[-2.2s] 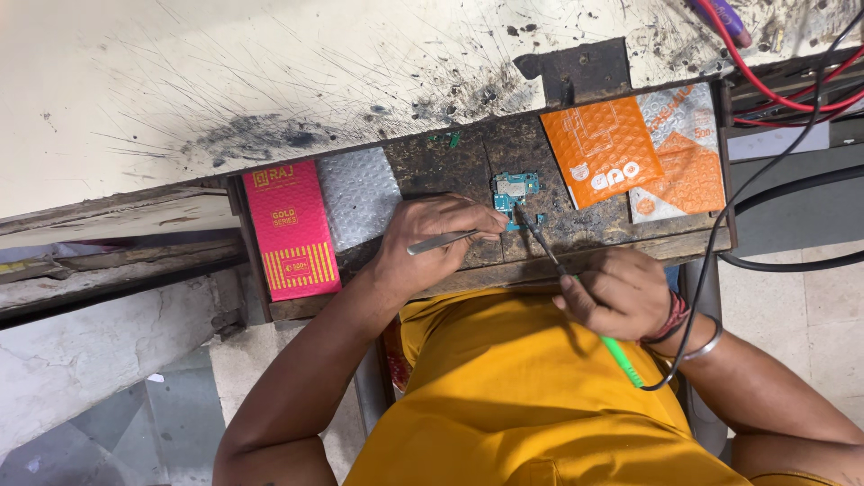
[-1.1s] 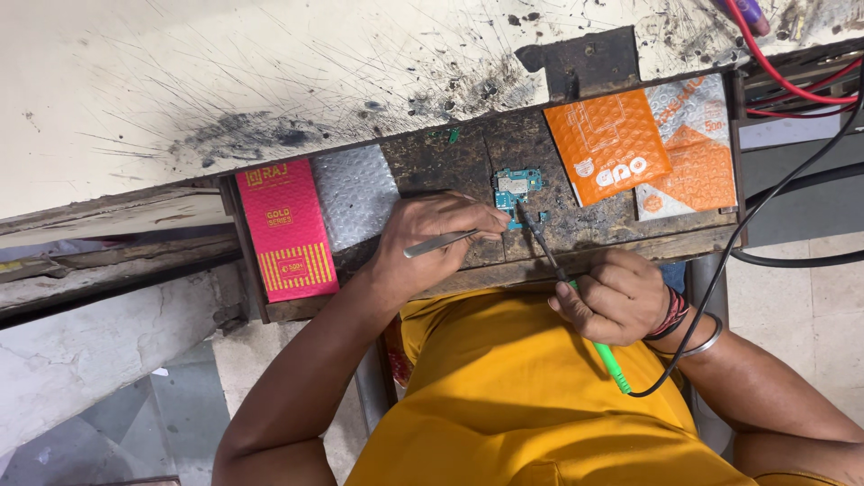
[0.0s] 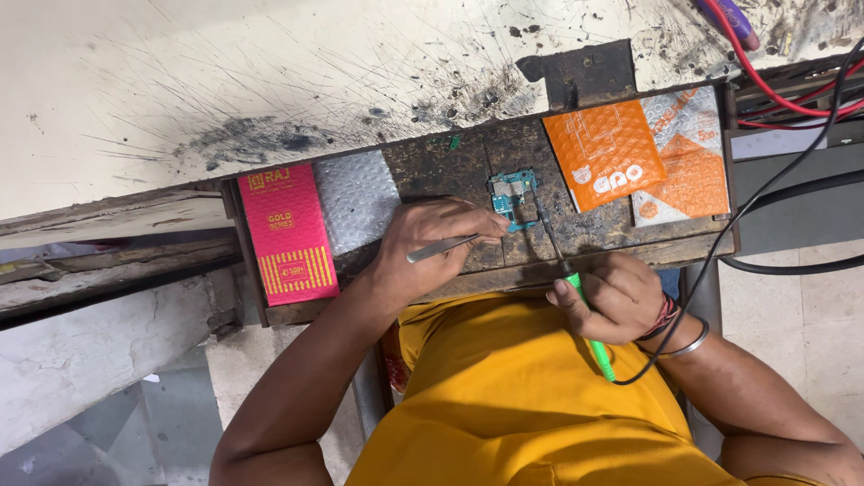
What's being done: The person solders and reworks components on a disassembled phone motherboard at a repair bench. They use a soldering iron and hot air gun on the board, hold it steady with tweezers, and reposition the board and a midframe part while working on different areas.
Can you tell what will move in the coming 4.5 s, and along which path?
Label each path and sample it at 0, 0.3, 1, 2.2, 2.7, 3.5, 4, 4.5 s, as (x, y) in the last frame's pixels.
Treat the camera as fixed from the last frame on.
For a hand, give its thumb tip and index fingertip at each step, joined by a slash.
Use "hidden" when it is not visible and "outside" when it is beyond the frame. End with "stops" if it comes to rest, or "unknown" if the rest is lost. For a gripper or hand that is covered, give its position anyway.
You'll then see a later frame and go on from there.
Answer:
green-handled soldering iron: (575, 286) (588, 291) (579, 294) (584, 289) (572, 290) (610, 276) (602, 276) (600, 272)
left hand: (475, 229)/(496, 230) (473, 224)/(494, 229) (468, 224)/(494, 229) (470, 225)/(491, 228) (467, 225)/(490, 227) (466, 223)/(491, 226) (466, 225)/(488, 227) (471, 211)/(494, 208)
right hand: (551, 286)/(564, 293) (561, 288)/(566, 281) (550, 290)/(560, 286) (554, 285)/(561, 280) (543, 297)/(551, 288) (583, 265)/(584, 259) (583, 268)/(580, 261) (571, 268)/(578, 261)

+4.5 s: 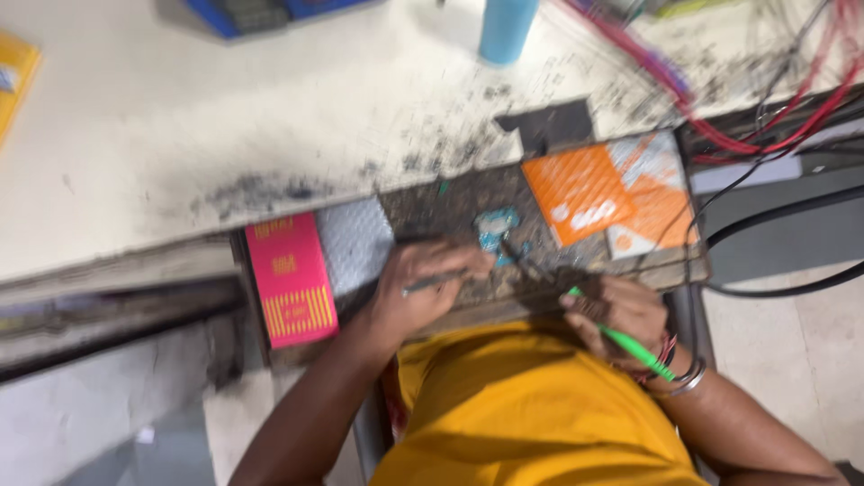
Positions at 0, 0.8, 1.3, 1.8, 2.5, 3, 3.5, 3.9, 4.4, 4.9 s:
green-handled soldering iron: (591, 312) (622, 279) (621, 266) (618, 215) (641, 271) (595, 314) (582, 304) stops
metal tweezers: (439, 278) (450, 255) (454, 250) (465, 211) (480, 264) (425, 292) (422, 292) stops
left hand: (467, 258)/(488, 255) (485, 250)/(497, 247) (477, 245)/(499, 241) (491, 206)/(503, 200) (490, 253)/(511, 242) (449, 267)/(461, 253) (453, 257)/(463, 249) (447, 259)/(462, 247) stops
right hand: (565, 309)/(570, 302) (598, 268)/(604, 268) (605, 254)/(610, 257) (612, 200)/(606, 200) (631, 250)/(629, 236) (585, 299)/(592, 286) (572, 285)/(576, 276) (568, 283)/(573, 276) stops

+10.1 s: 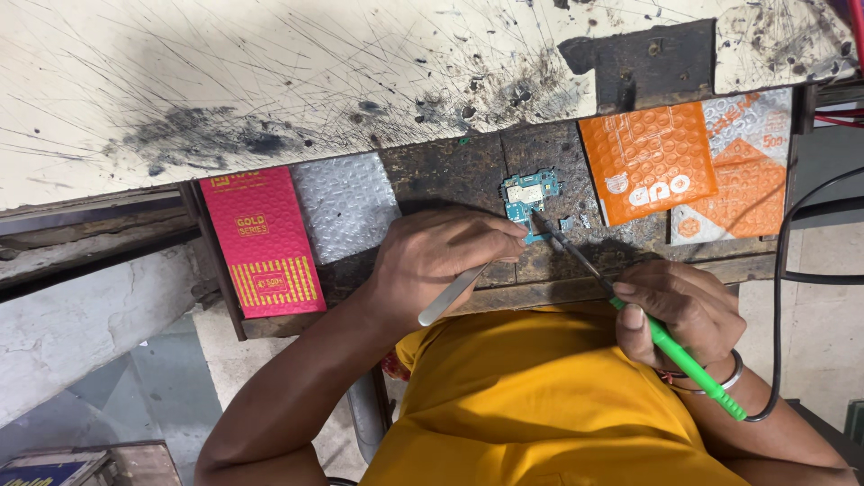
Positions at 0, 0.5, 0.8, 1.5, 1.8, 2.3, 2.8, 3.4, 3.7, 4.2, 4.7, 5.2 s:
green-handled soldering iron: (637, 316) (628, 322) (632, 322) (629, 321) (627, 322) (621, 322) (621, 324) (627, 323) (625, 322) stops
right hand: (627, 294)/(634, 287) (618, 299)/(625, 294) (621, 298)/(626, 294) (622, 295)/(626, 293) (618, 297)/(619, 295) (614, 300)/(615, 293) (613, 302)/(618, 295) (616, 302)/(620, 297) (614, 302)/(620, 295) (611, 302)/(614, 297) (613, 305)/(620, 301) (613, 298)/(624, 295)

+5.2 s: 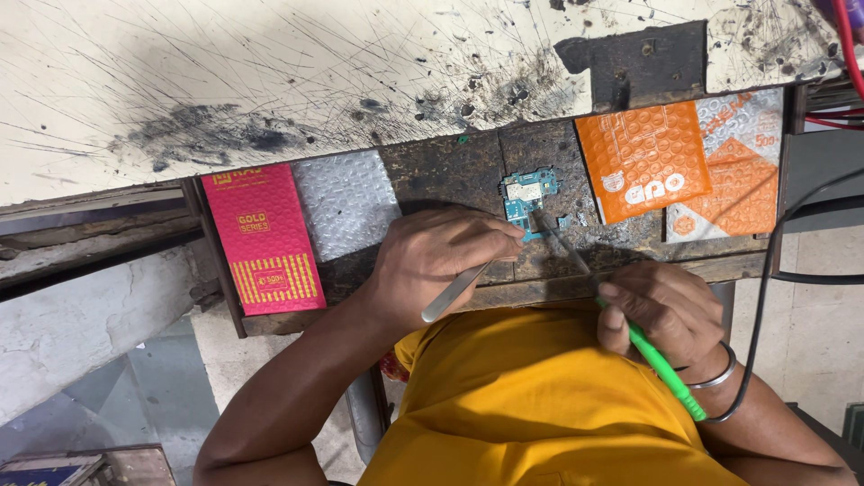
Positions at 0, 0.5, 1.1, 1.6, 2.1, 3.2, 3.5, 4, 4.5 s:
left hand: (479, 255)/(508, 246) (478, 255)/(506, 244) (478, 257)/(509, 243) (474, 258)/(507, 244) (473, 261)/(506, 247) (469, 266)/(505, 246) stops
right hand: (608, 294)/(619, 290) (607, 294)/(612, 290) (609, 294)/(615, 291) (609, 301)/(614, 295) (606, 301)/(611, 295) (603, 300)/(606, 297) stops

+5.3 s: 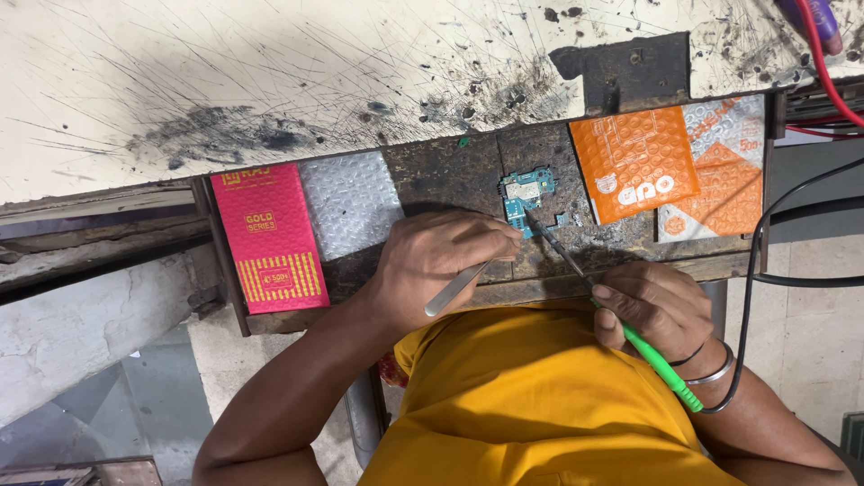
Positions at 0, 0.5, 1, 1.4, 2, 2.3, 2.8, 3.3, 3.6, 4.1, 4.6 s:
green-handled soldering iron: (612, 313) (611, 314) (611, 298) (618, 298) (658, 291) (694, 305) (691, 317) (673, 303) (651, 280) (655, 296) (640, 301)
metal tweezers: (464, 279) (466, 278) (465, 277) (467, 273) (426, 272) (391, 284) (378, 282) (412, 269) (461, 266) stops
left hand: (468, 258)/(506, 241) (473, 257)/(512, 238) (473, 258)/(515, 237) (475, 255)/(510, 241) (494, 255)/(481, 242) (476, 273)/(452, 252) (445, 284)/(442, 250) (481, 272)/(470, 249) (503, 257)/(505, 248) (502, 253)/(511, 244) (503, 253)/(512, 243)
right hand: (599, 296)/(607, 291) (596, 294)/(596, 287) (595, 292)/(591, 282) (607, 285)/(608, 272) (649, 300)/(661, 264) (689, 328)/(711, 288) (677, 329)/(704, 294) (666, 295)/(683, 280) (641, 270)/(659, 259) (643, 283)/(658, 271) (622, 290)/(636, 280)

